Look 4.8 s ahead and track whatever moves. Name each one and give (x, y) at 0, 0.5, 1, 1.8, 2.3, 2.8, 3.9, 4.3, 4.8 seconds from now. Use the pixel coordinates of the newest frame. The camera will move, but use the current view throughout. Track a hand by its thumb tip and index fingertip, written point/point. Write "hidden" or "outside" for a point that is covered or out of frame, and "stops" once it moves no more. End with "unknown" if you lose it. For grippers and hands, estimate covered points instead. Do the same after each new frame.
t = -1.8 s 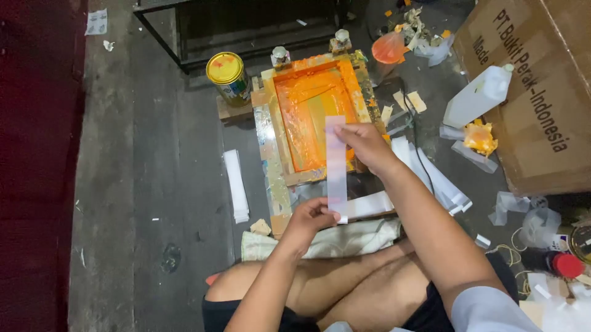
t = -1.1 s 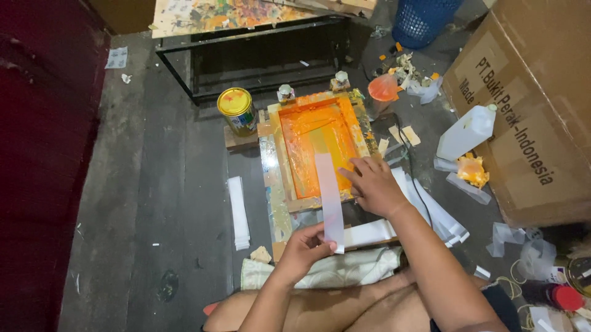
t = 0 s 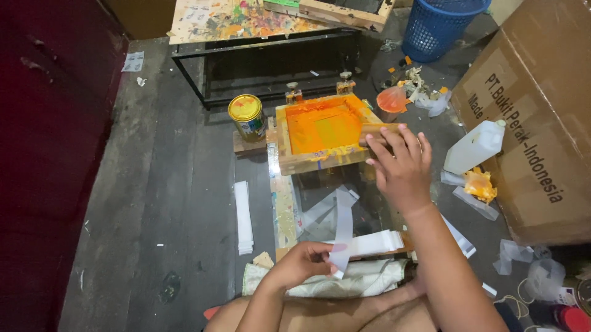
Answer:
wooden screen printing frame with orange ink: (325, 132) (325, 134) (327, 135) (328, 139) (327, 156) stops
wooden squeegee: (380, 135) (380, 140) (382, 143) (380, 151) (375, 181) (372, 193) (318, 171) (316, 183) (309, 142)
translucent white strip: (343, 232) (326, 198) (328, 194) (332, 198) (336, 221) stops
left hand: (332, 272)/(344, 252) (329, 226)/(318, 203) (332, 219)/(325, 207) (348, 236)/(337, 214) (317, 224)/(310, 224) (284, 206)/(257, 186) (267, 196)/(251, 187) stops
right hand: (373, 159)/(371, 137) (367, 165)/(365, 145) (368, 168)/(364, 149) (369, 178)/(364, 156) (363, 207)/(354, 183) (374, 210)/(363, 177) (325, 183)/(317, 171) (324, 186)/(321, 186) (317, 144)/(302, 135)

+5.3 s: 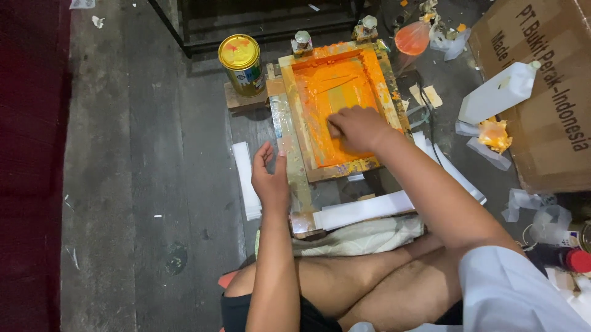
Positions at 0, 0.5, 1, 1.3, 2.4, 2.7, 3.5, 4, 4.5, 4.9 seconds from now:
wooden squeegee: (336, 128) (336, 128) (330, 108) (334, 126) (333, 118) (348, 153) (331, 110) (340, 136) (335, 133) (393, 151)
left hand: (284, 152)/(268, 143) (282, 150)/(268, 142) (283, 152)/(270, 143) (283, 153)/(271, 144) (283, 153)/(273, 144) (283, 152)/(274, 143) (283, 152)/(274, 143) (284, 152)/(273, 143) (288, 154)/(277, 144) (317, 174)/(312, 167)
right hand: (347, 138)/(333, 123) (346, 136)/(341, 134) (337, 119)/(321, 95) (344, 137)/(326, 115) (339, 128)/(331, 115) (353, 161)/(349, 156) (336, 125)/(329, 109) (347, 143)/(343, 143) (340, 139)/(329, 128) (397, 163)/(388, 136)

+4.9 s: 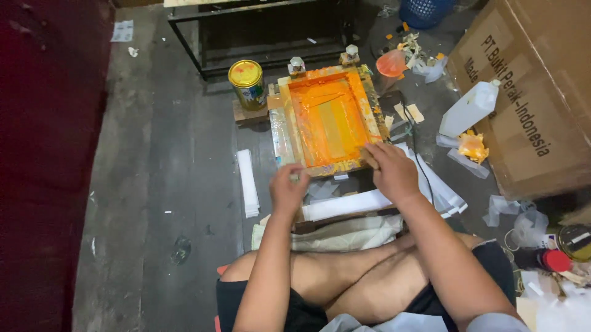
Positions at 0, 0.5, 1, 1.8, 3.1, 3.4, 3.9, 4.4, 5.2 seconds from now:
wooden squeegee: (372, 155) (385, 153) (389, 147) (396, 136) (382, 127) (381, 133) (379, 138) (390, 140) (390, 140)
translucent white strip: hidden hidden hidden hidden hidden hidden hidden (329, 188) (338, 179)
left hand: (307, 174)/(303, 168) (336, 204)/(330, 193) (350, 210)/(343, 190) (359, 204)/(347, 181) (344, 191)/(343, 193) (345, 192)/(345, 189) (313, 167)/(315, 170) (301, 164)/(307, 165) (328, 180)/(336, 183)
right hand: (376, 166)/(367, 142) (367, 170)/(374, 142) (369, 171)/(370, 141) (373, 161)/(376, 139) (368, 159)/(372, 135) (370, 165)/(370, 137) (366, 171)/(362, 145) (355, 212)/(347, 177) (356, 184)/(359, 172)

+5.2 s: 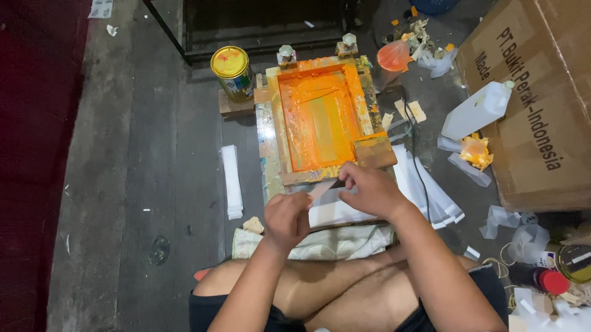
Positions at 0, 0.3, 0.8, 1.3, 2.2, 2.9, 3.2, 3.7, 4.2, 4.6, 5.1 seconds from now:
translucent white strip: (322, 190) (325, 197) (323, 204) (350, 159) (358, 164) (357, 166) (358, 169) (363, 173) (354, 159) (354, 162) (363, 176)
left hand: (306, 198)/(314, 202) (320, 207)/(325, 210) (305, 210)/(311, 212) (330, 202)/(318, 179) (336, 209)/(329, 195) (332, 207)/(324, 203) (334, 207)/(328, 204) (335, 210)/(329, 196) (331, 201)/(321, 188) (331, 203)/(320, 188) (332, 213)/(325, 194)
right hand: (341, 197)/(346, 183) (334, 195)/(325, 190) (345, 193)/(336, 192) (354, 168)/(355, 148) (371, 154)/(370, 154) (387, 142)/(385, 142) (384, 146)/(383, 143) (390, 141)/(380, 129) (352, 169)/(353, 172) (348, 181)/(353, 185) (402, 150)/(397, 148)

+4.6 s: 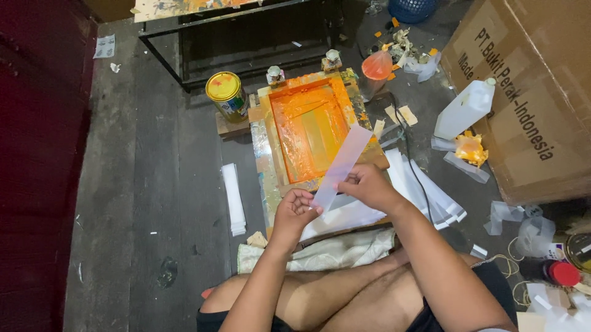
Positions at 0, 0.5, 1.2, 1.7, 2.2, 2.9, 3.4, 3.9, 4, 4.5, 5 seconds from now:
translucent white strip: (342, 169) (353, 181) (333, 210) (321, 210) (267, 172) (225, 172) (227, 186) (233, 188) (235, 187) (231, 202) (231, 202)
left hand: (322, 210)/(311, 197) (325, 220)/(316, 203) (331, 239)/(330, 205) (298, 236)/(298, 231) (233, 221)/(234, 214) (202, 217)/(207, 214) (217, 211)/(218, 221) (219, 203)/(222, 218) (221, 203)/(224, 217) (217, 201)/(216, 206) (291, 225)/(293, 217)
right hand: (336, 187)/(341, 191) (383, 153)/(379, 152) (338, 208)/(336, 214) (334, 188)/(331, 191) (269, 148)/(263, 145) (219, 145)/(212, 146) (217, 161)/(214, 162) (221, 173)/(219, 167) (222, 175)/(217, 168) (229, 190)/(215, 177) (358, 204)/(351, 193)

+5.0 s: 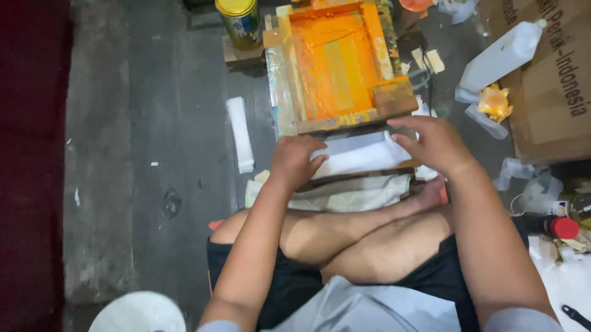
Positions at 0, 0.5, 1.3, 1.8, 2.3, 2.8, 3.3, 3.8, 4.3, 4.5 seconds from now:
translucent white strip: (353, 143) (339, 143) (332, 142) (336, 132) (359, 118) (383, 130) (371, 124) (333, 116) (326, 139) (324, 146)
left hand: (323, 157)/(324, 149) (325, 158)/(329, 148) (309, 160)/(309, 154) (319, 150)/(320, 148) (352, 155)/(355, 154) (395, 183)/(398, 179) (359, 147)/(355, 132) (312, 105)/(308, 91) (358, 128)/(361, 110) (341, 119)/(349, 109)
right hand: (398, 139)/(392, 127) (382, 175)/(375, 145) (387, 174)/(376, 154) (384, 173)/(374, 151) (392, 162)/(408, 120) (406, 153)/(422, 131) (404, 154)/(420, 138) (394, 129)/(384, 126) (356, 137)/(353, 131) (353, 144)/(350, 132)

